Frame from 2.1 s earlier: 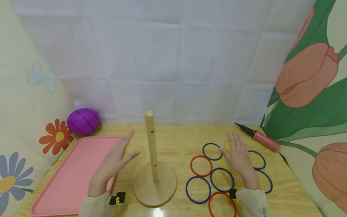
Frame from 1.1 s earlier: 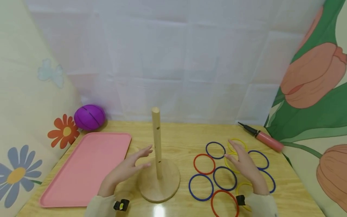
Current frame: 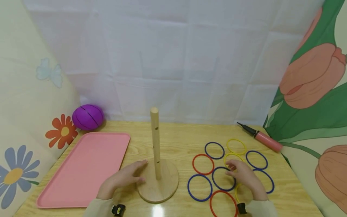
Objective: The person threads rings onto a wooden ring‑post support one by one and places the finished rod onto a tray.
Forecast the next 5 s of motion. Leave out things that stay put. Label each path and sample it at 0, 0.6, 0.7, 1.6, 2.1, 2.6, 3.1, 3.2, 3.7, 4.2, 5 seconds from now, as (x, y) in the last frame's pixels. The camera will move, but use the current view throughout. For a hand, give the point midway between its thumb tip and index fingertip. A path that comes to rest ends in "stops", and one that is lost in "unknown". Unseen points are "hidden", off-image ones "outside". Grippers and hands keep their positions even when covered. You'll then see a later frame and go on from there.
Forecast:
blue ring: (224, 178) (224, 178) (224, 179) (225, 177) (216, 163) (202, 147) (184, 129) (181, 126) (164, 116) (161, 131) (164, 160)
left hand: (137, 169) (134, 170) (134, 170) (132, 176) stops
right hand: (213, 168) (219, 173) (220, 173) (220, 169) (212, 156) (200, 139) (185, 124) (182, 121) (167, 113) (163, 126) (164, 152)

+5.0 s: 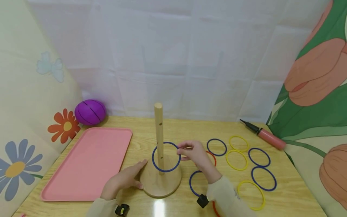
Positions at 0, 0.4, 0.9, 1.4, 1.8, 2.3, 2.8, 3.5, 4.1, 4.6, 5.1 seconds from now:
wooden ring post with round base: (160, 160) (163, 160) (166, 161) (168, 161) stops
blue ring: (166, 157) (167, 164) (168, 168) (169, 172) (168, 175) stops
blue ring: (202, 184) (202, 184) (202, 184) (202, 184) (202, 184) (202, 184) (203, 184) (206, 184) (206, 180) (201, 168) (197, 139)
right hand: (166, 148) (166, 155) (166, 159) (166, 162) (169, 160) (182, 165) (186, 171) (190, 170) (193, 166) (192, 155) (195, 133)

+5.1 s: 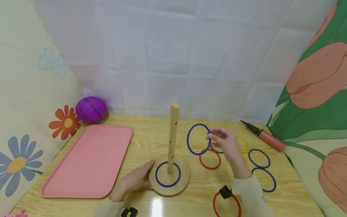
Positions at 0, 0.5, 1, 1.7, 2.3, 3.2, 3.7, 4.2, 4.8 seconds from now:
wooden ring post with round base: (171, 159) (171, 159) (171, 159) (171, 159) (171, 159) (173, 159) (178, 160) stops
blue ring: (168, 174) (168, 174) (168, 174) (168, 174) (168, 174) (170, 175) (175, 176) stops
blue ring: (199, 139) (193, 121) (182, 112) (177, 129) (171, 156) (171, 173) (175, 174) stops
right hand: (196, 132) (193, 116) (185, 108) (178, 123) (169, 147) (168, 163) (169, 163) stops

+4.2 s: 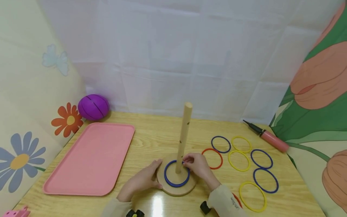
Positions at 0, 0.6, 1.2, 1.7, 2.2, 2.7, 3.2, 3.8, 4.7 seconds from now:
red ring: (212, 159) (212, 159) (212, 159) (212, 159) (212, 159) (210, 160) (207, 154) (205, 135) (215, 105)
right hand: (172, 161) (172, 161) (181, 152) (197, 145) (198, 149) (200, 150) (202, 146) (202, 129) (214, 106)

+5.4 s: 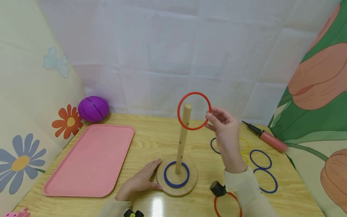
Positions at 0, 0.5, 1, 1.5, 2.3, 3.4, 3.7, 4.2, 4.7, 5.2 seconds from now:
red ring: (194, 111) (189, 121) (186, 131) (181, 143) (176, 169) (177, 172) stops
right hand: (197, 110) (191, 119) (187, 129) (181, 140) (174, 160) (175, 163) (178, 162) (189, 170) (204, 181) (210, 188)

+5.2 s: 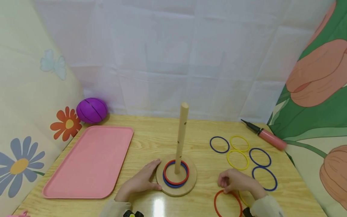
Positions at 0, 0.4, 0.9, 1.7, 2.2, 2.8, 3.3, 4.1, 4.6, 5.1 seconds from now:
red ring: (228, 204) (225, 202) (218, 195) (205, 170) (198, 153) (188, 125) (185, 117) (183, 141) (181, 156) (178, 168)
right hand: (209, 188) (208, 187) (205, 180) (199, 157) (194, 140) (189, 119) (190, 116) (185, 138) (181, 151) (177, 160)

